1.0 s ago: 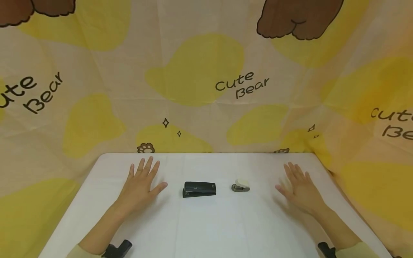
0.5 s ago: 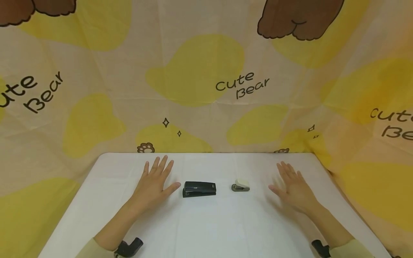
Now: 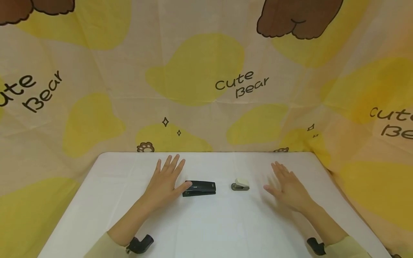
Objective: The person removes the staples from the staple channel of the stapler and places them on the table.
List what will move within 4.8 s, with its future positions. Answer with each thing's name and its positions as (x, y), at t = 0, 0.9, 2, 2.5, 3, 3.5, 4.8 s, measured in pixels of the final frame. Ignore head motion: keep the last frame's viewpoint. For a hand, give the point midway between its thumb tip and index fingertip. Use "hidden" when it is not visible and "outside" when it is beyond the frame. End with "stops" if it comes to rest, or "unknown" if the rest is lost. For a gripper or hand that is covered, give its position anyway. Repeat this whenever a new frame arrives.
small white stapler: (240, 185) (240, 185) (240, 185) (240, 185) (241, 184) (242, 185) (243, 195)
left hand: (185, 172) (208, 171) (227, 175) (234, 179) (237, 183) (237, 183) (237, 194)
right hand: (267, 176) (257, 179) (247, 182) (245, 184) (245, 187) (244, 187) (245, 198)

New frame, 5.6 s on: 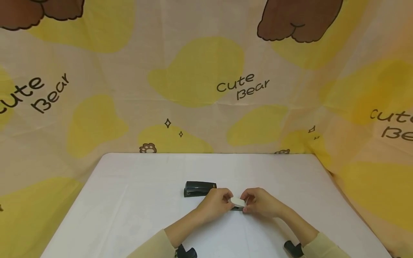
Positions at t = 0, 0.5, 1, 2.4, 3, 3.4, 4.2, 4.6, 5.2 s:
small white stapler: (237, 204) (231, 209) (225, 215) (219, 218) stops
left hand: (232, 203) (224, 209) (218, 216) (211, 219) (208, 219) (209, 221) stops
right hand: (240, 207) (233, 212) (228, 218) (220, 221) (214, 218) stops

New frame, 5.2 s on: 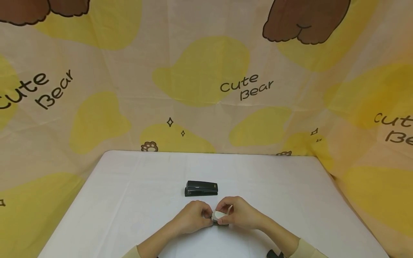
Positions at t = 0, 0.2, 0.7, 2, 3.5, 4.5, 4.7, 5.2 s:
right hand: (215, 219) (216, 218) (217, 217) (224, 217) (235, 220) stops

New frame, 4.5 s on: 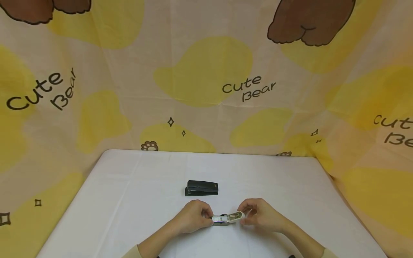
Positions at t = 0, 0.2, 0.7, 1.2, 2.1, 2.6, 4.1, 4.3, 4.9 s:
right hand: (238, 219) (237, 219) (238, 219) (238, 218) (232, 218) (222, 225) (218, 221) (217, 221) (214, 218)

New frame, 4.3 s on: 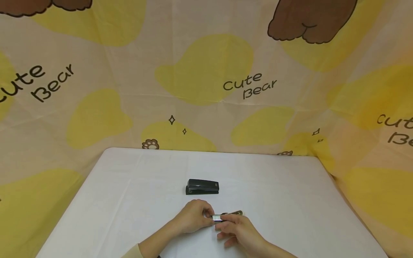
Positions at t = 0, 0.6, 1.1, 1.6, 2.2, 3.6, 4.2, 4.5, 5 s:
strip of silver staples: (217, 218) (218, 217) (217, 217) (217, 217) (218, 215) (249, 196) (265, 188) (271, 187) (271, 188)
right hand: (219, 224) (216, 221) (216, 220) (215, 221) (217, 218) (250, 197) (266, 190) (272, 188) (272, 189)

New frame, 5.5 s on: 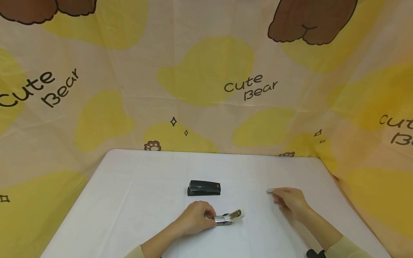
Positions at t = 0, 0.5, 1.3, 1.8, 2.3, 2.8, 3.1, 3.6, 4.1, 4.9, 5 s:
small white stapler: (228, 219) (228, 219) (228, 219) (228, 218) (228, 219) (227, 219) (228, 218) (228, 218) (232, 219) (248, 216) (250, 215)
left hand: (213, 223) (213, 223) (213, 223) (213, 223) (213, 224) (213, 224) (213, 224) (213, 224) (216, 224) (231, 220) (233, 219)
right hand: (272, 193) (272, 195) (274, 192) (267, 191) (257, 194) (243, 213) (238, 218) (236, 218) (239, 219) (256, 216) (258, 215)

